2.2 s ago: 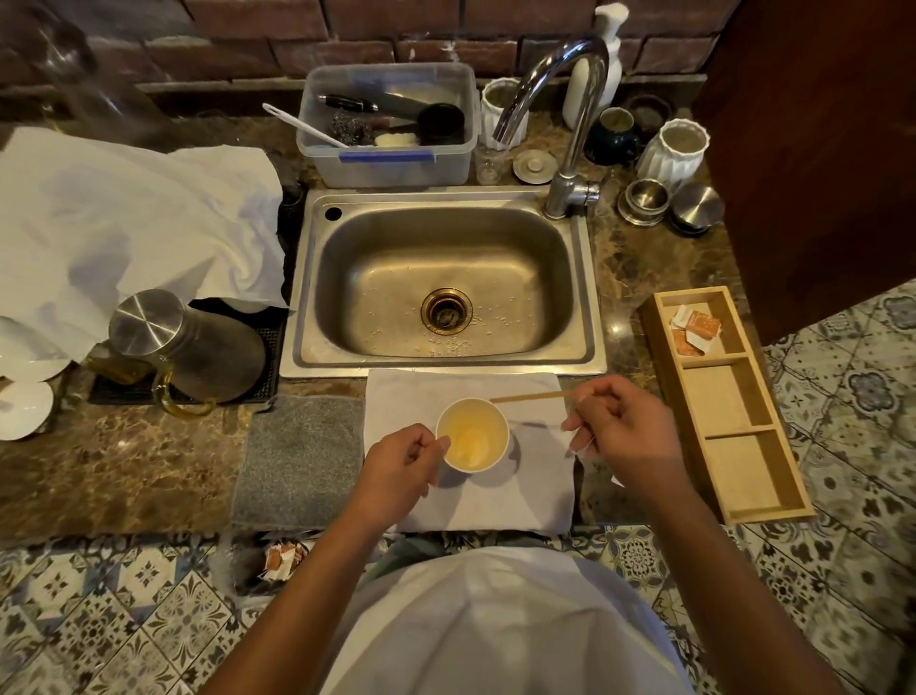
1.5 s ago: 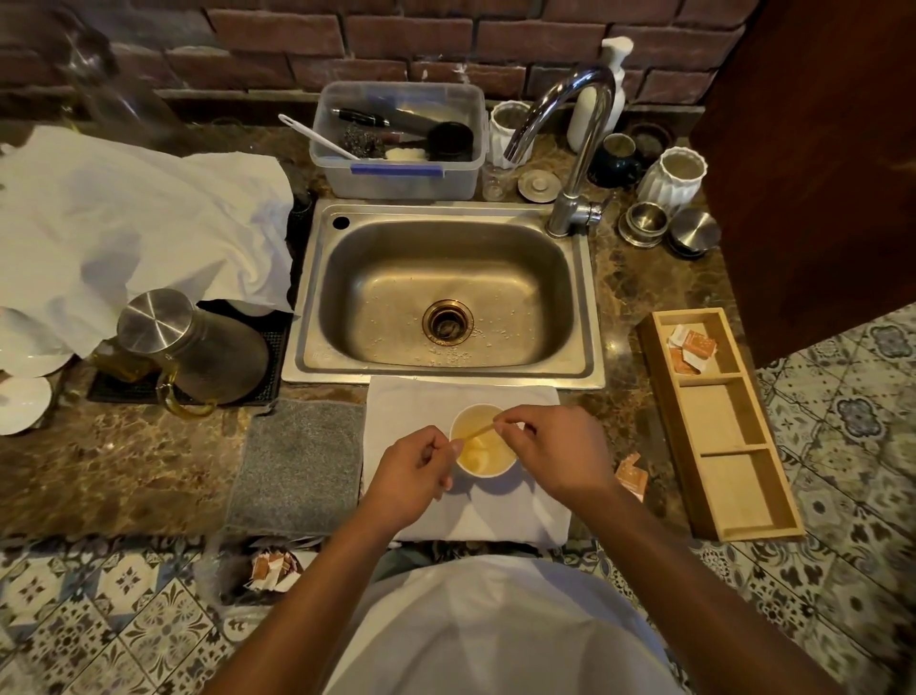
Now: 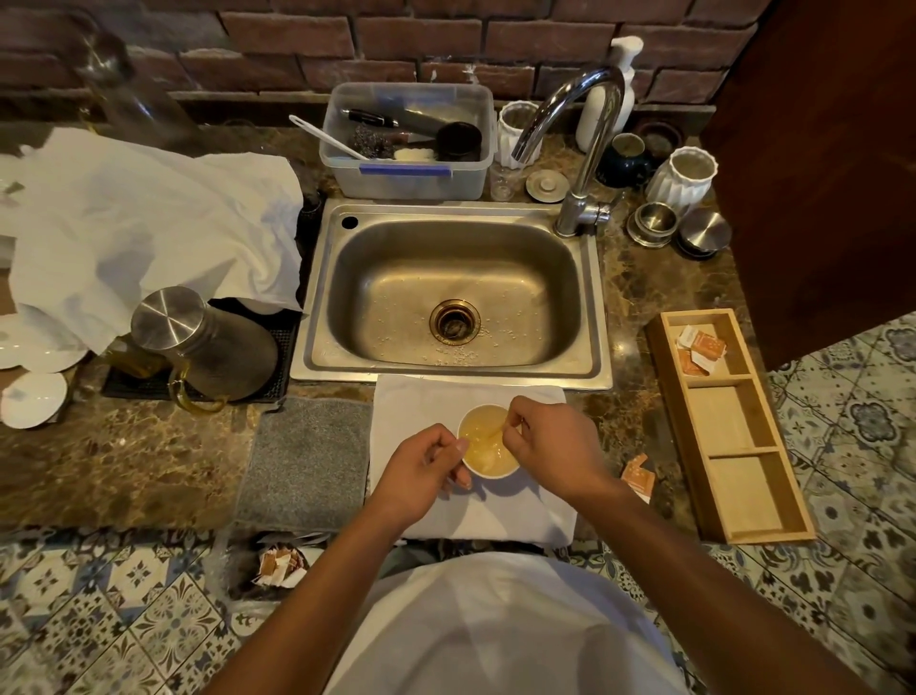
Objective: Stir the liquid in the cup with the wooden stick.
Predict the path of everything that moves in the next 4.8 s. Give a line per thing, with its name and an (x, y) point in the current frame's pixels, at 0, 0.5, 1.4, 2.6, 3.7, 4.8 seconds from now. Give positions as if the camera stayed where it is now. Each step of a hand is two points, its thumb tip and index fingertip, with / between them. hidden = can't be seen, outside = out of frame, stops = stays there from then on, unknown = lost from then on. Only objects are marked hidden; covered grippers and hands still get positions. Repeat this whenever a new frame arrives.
wooden stir stick: (498, 431) (485, 449) (497, 429) hidden (496, 458) (501, 440)
right hand: (505, 421)/(510, 422) (493, 440)/(492, 443) (506, 419)/(511, 420) (503, 433)/(511, 437) (513, 436)/(520, 433) (508, 457)/(509, 446)

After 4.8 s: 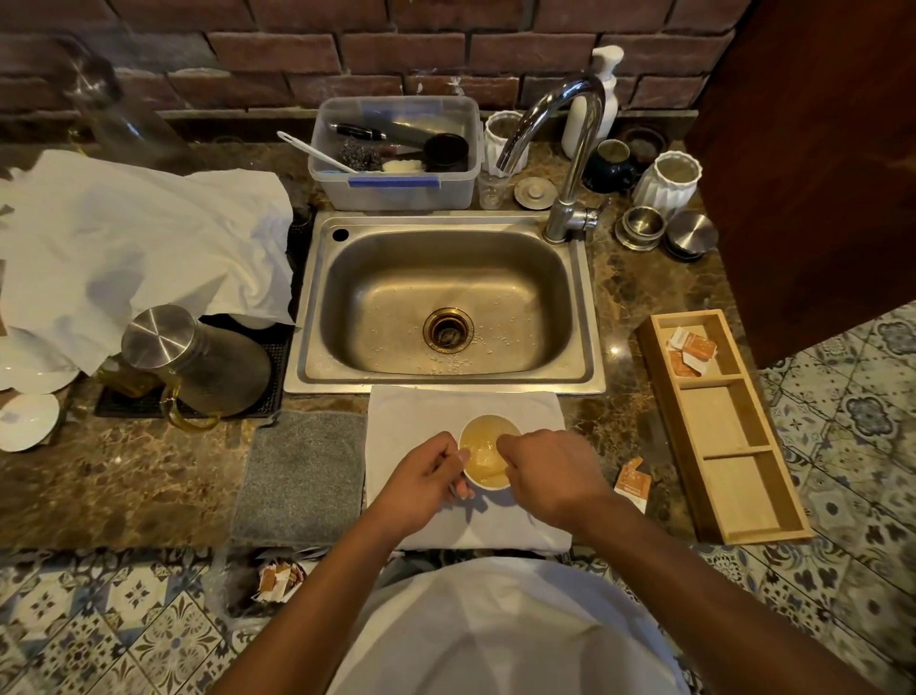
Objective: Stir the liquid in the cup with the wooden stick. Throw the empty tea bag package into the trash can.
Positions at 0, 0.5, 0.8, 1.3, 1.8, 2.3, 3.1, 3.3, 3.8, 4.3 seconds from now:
wooden stir stick: (494, 449) (512, 443) (523, 440) (569, 430) (527, 464) (518, 466) (532, 483) stops
left hand: (463, 451)/(457, 472) (471, 452)/(465, 473) (460, 452)/(456, 473) (450, 453)/(449, 473) (445, 458)/(443, 479) (448, 460)/(443, 482) (562, 409)/(553, 414) (614, 426)/(612, 425) (646, 457)/(645, 439) (641, 464)/(646, 454)
right hand: (502, 465)/(503, 454) (506, 462)/(515, 471) (563, 431)/(563, 444) (606, 466)/(598, 473) (547, 498)/(555, 524) (530, 505)/(542, 533) (632, 472)/(634, 486) (648, 490)/(657, 493) (636, 505)/(659, 489) (644, 508)/(659, 475)

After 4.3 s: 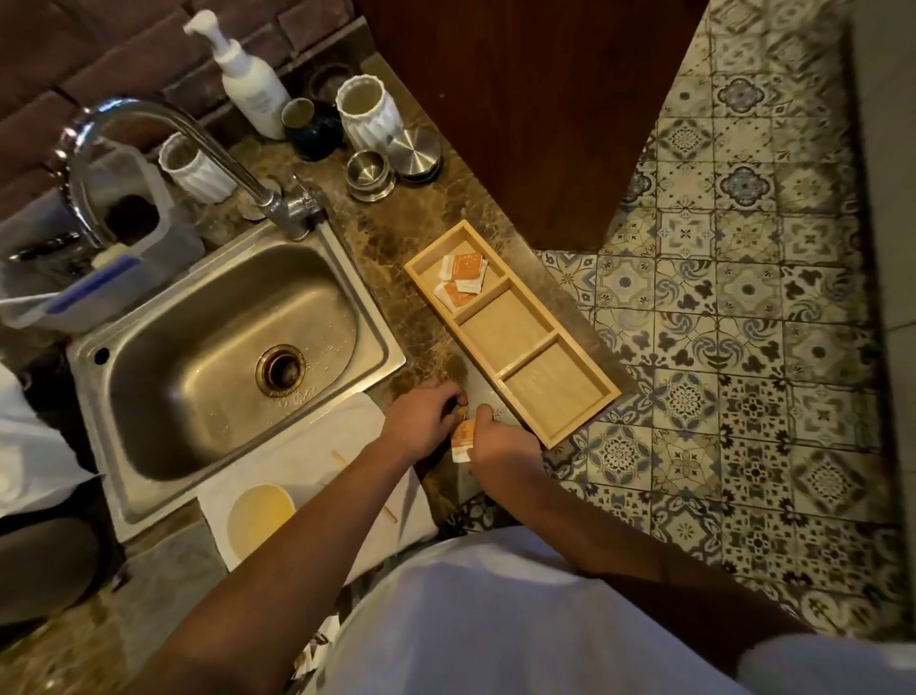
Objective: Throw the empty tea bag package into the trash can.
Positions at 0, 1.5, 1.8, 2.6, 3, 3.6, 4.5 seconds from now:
empty orange and white tea bag package: (464, 440) (271, 471) (156, 631) outside outside outside (299, 644)
torn orange wrapper strip: hidden (236, 535) (158, 686) outside outside outside hidden
left hand: (460, 412)/(464, 399) (212, 549)/(207, 546) outside outside outside outside (279, 688)/(294, 683)
right hand: (482, 450)/(486, 410) (278, 487)/(301, 489) (167, 642)/(190, 647) outside outside outside (303, 646)/(310, 649)

